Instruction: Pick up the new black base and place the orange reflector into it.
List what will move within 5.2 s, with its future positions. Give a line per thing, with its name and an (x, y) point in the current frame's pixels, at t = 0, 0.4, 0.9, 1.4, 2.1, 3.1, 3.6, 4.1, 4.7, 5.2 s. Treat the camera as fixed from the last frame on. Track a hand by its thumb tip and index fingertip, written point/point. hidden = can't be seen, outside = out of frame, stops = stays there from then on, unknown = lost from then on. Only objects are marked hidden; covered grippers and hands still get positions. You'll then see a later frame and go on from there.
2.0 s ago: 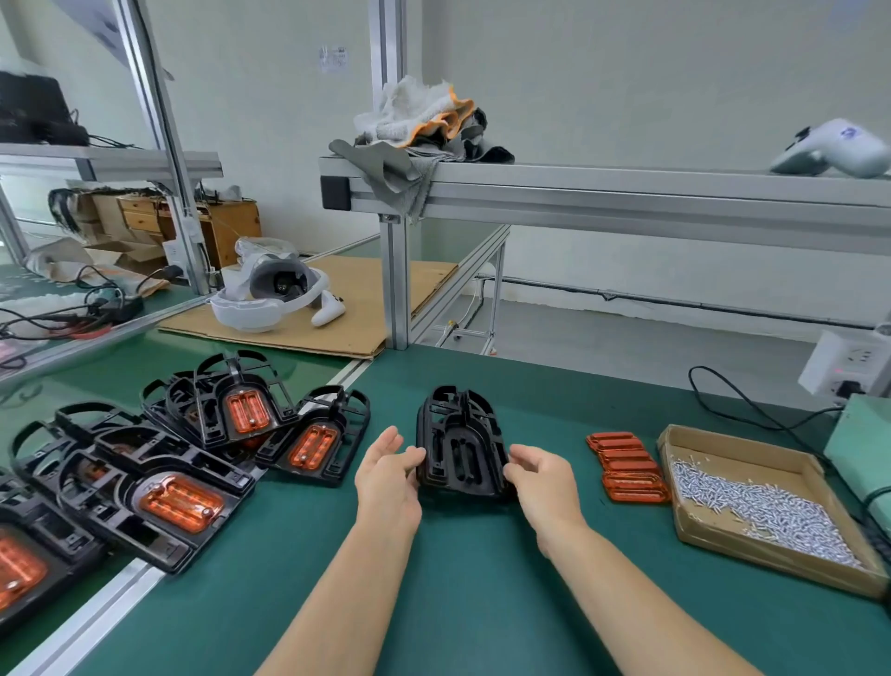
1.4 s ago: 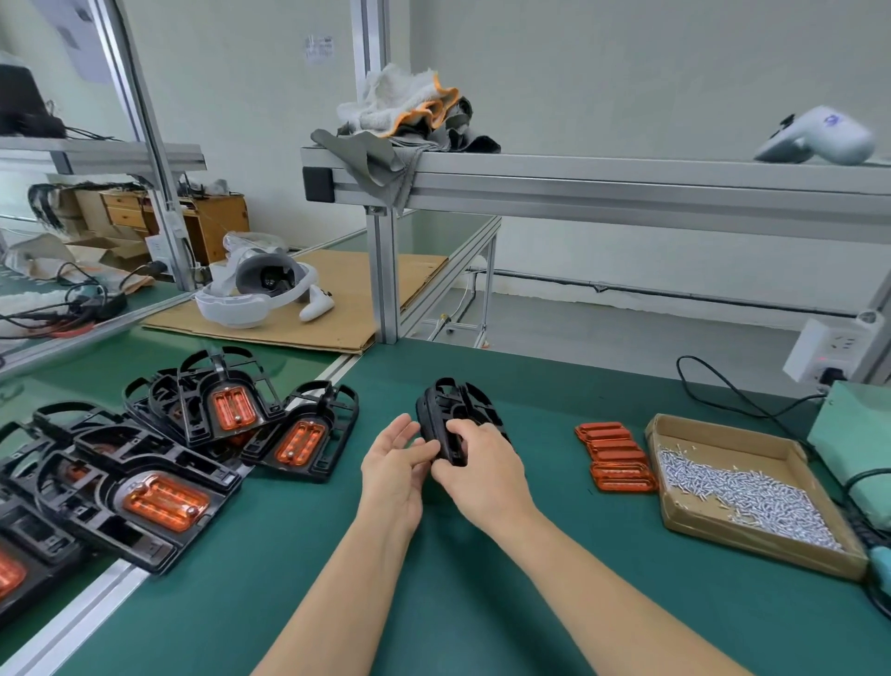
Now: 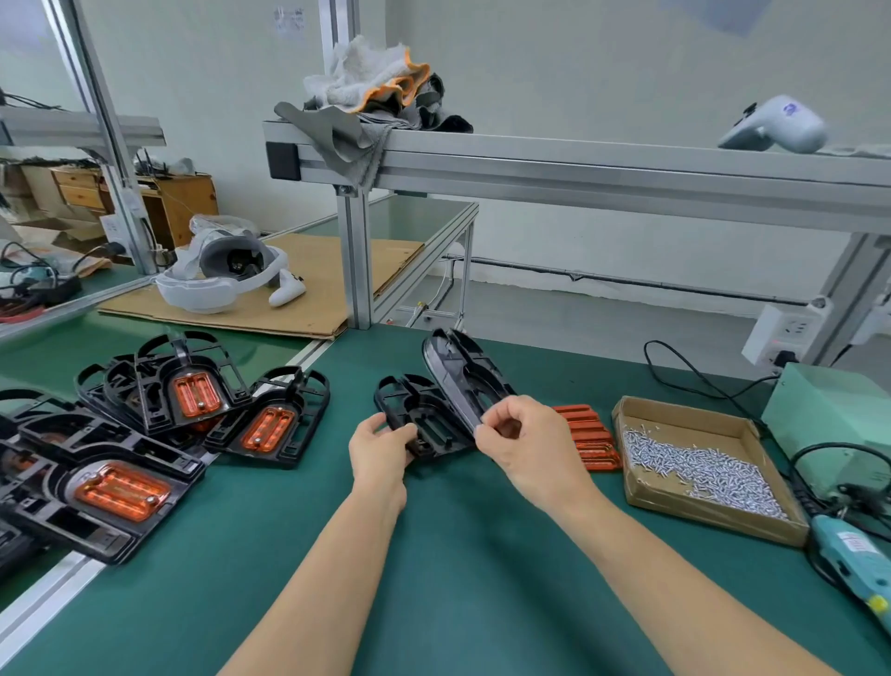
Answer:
black plastic base: (471, 382) (531, 492) (595, 566) (620, 594) (631, 595) (655, 613) (655, 613) (660, 619) (651, 617) (650, 613)
orange reflector: (596, 459) (596, 459) (596, 459) (596, 459) (600, 452) (674, 493) (665, 497) (677, 593) (672, 608) (670, 606)
left hand: (412, 429)/(386, 415) (418, 417)/(418, 393) (549, 491)/(555, 476) (585, 517)/(594, 506) (603, 457)/(593, 434) (663, 507)/(692, 486) (676, 516)/(679, 487) (632, 549)/(659, 543) (656, 593)/(663, 558) (652, 586)/(661, 562)
right hand: (476, 431)/(483, 437) (575, 561)/(585, 563) (657, 637)/(661, 639) (629, 612)/(612, 550) (629, 615)/(601, 541) (731, 495)/(724, 473) (688, 506)/(687, 499) (692, 575)/(688, 581) (679, 580)/(685, 583) (715, 578)/(716, 572)

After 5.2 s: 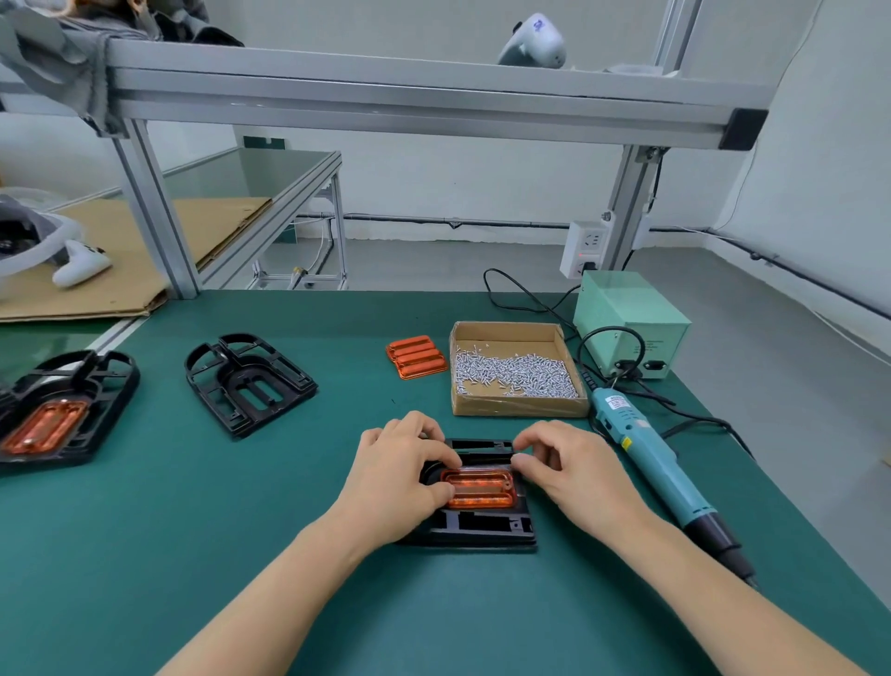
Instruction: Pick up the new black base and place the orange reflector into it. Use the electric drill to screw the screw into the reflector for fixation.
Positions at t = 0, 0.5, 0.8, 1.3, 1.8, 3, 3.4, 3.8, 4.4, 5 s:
teal electric screwdriver: (661, 471) (659, 461) (662, 466) (681, 376) (685, 361) (670, 369) (677, 345) (646, 314) (637, 312) (644, 313)
small silver screw: hidden hidden hidden hidden hidden (518, 373) (476, 384) (467, 397) (465, 398) (472, 404)
left hand: (461, 476)/(469, 455) (461, 474)/(468, 455) (461, 474)/(468, 455) (479, 405)/(488, 406) (534, 389)/(540, 382) (521, 363)/(527, 367) (476, 397)/(479, 387) (466, 404)/(473, 402) (466, 405)/(474, 408) (471, 409)/(480, 417)
right hand: (510, 456)/(512, 451) (610, 443)/(637, 402) (620, 455)/(651, 413) (622, 383)/(623, 362) (631, 343)/(656, 343) (617, 360)/(635, 355) (633, 329)/(653, 332) (608, 293)/(631, 296) (601, 290)/(622, 291) (599, 302)/(619, 292)

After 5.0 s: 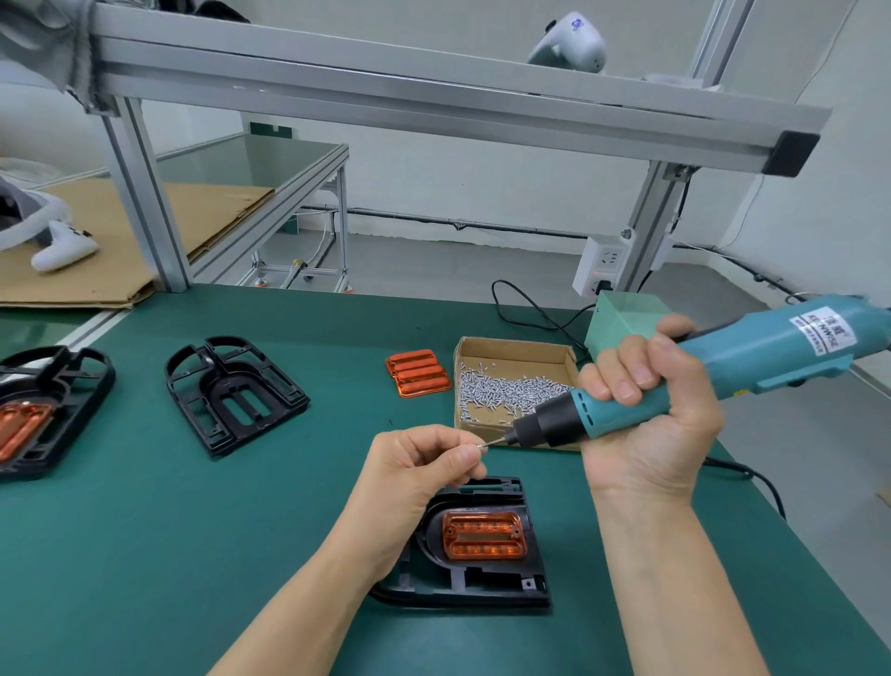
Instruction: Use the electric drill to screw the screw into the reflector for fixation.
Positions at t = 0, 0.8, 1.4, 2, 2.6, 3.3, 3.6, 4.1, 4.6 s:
teal electric screwdriver: (703, 371) (691, 381) (698, 387) (695, 376) (691, 365) (689, 363) (691, 372) (674, 387) (634, 387)
small silver screw: (482, 446) (473, 440) (479, 441) (472, 425) (465, 425) (467, 425) (477, 432) (520, 515) (519, 528)
left hand: (480, 453)/(490, 461) (465, 439)/(478, 445) (475, 448)/(488, 453) (460, 437)/(473, 425) (460, 438)/(473, 421) (462, 437)/(474, 430) (476, 449)/(481, 420) (489, 512)/(517, 531) (481, 515)/(515, 531)
right hand: (637, 344)/(662, 335) (624, 350)/(651, 345) (636, 355)/(659, 351) (636, 343)/(661, 335) (632, 333)/(655, 323) (623, 335)/(647, 323) (632, 342)/(654, 332) (598, 385)/(616, 369) (557, 400)/(571, 381)

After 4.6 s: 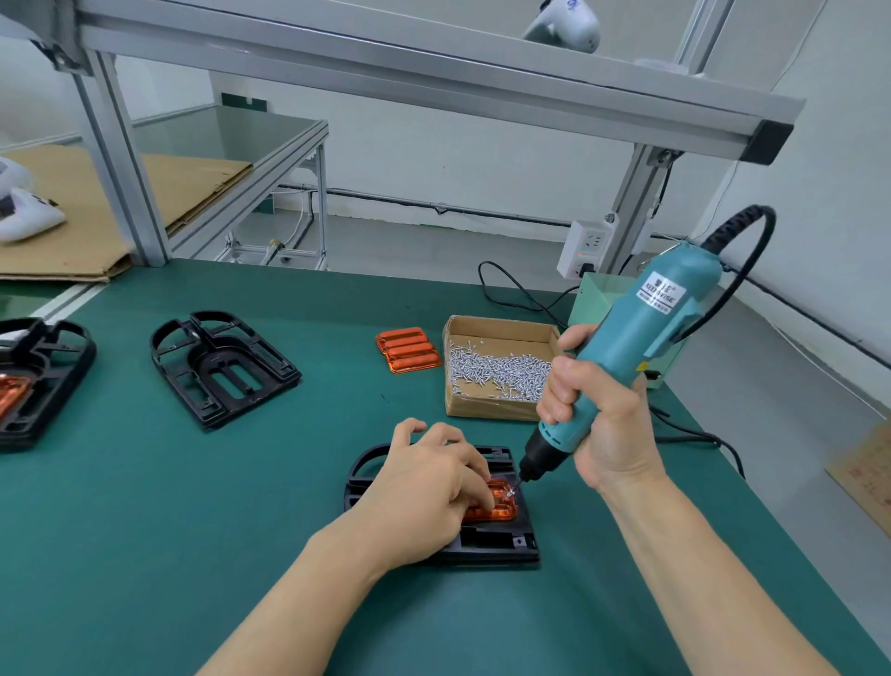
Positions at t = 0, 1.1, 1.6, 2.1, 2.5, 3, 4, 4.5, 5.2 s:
teal electric screwdriver: (622, 355) (592, 353) (590, 353) (658, 312) (682, 397) (696, 407) (680, 410) (684, 410) (670, 362)
small silver screw: hidden hidden hidden hidden hidden hidden (502, 370) (504, 352) (460, 410)
left hand: (474, 481)/(506, 495) (471, 479)/(507, 488) (473, 480)/(507, 491) (482, 486)/(507, 494) (486, 480)/(509, 483) (497, 377)/(503, 375) (497, 371)/(503, 373) (502, 357)/(510, 349) (452, 400)/(465, 405)
right hand: (550, 368)/(564, 350) (525, 376)/(540, 355) (520, 375)/(536, 356) (575, 320)/(596, 300) (631, 365)/(655, 368) (645, 376)/(672, 380) (626, 379)/(656, 378) (635, 379)/(662, 380) (619, 327)/(646, 325)

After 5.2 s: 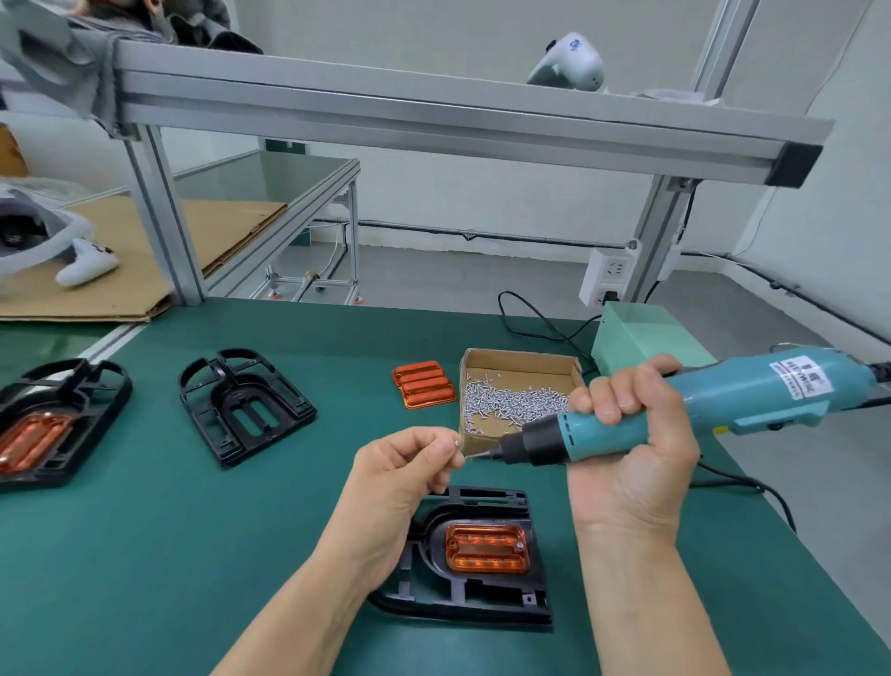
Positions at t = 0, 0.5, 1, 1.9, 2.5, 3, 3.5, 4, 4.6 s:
teal electric screwdriver: (682, 410) (677, 397) (681, 397) (656, 392) (597, 403) (542, 393) (502, 390) (506, 392) (497, 391)
small silver screw: (462, 456) (460, 442) (462, 445) (471, 480) (469, 531) (458, 536) stops
left hand: (454, 446)/(468, 451) (448, 445)/(462, 446) (450, 450)/(460, 454) (423, 439)/(434, 426) (439, 515)/(449, 475) (439, 512)/(448, 472) (437, 513)/(448, 472) (433, 514)/(448, 477) (430, 515)/(450, 480)
right hand: (626, 371)/(654, 370) (614, 358)/(646, 357) (605, 362)/(636, 359) (586, 368)/(612, 364) (525, 398)/(546, 383) (473, 402)/(490, 386) (433, 409)/(442, 396) (437, 414)/(446, 396) (434, 415)/(447, 390)

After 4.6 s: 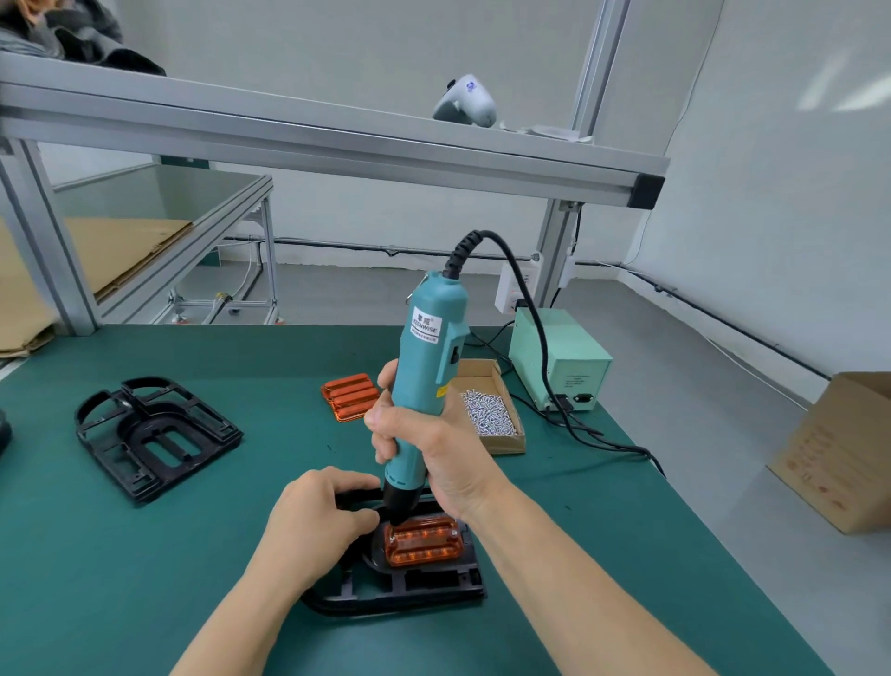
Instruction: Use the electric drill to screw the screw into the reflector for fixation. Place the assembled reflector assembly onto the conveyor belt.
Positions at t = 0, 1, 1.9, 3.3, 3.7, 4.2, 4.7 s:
teal electric screwdriver: (423, 390) (441, 391) (439, 392) (582, 352) (646, 416) (621, 487) (597, 500)
right hand: (367, 418)/(378, 393) (378, 432)/(384, 398) (372, 428)/(381, 398) (531, 333)/(562, 334) (610, 383)/(636, 370) (574, 464)/(601, 441) (556, 462)/(587, 448)

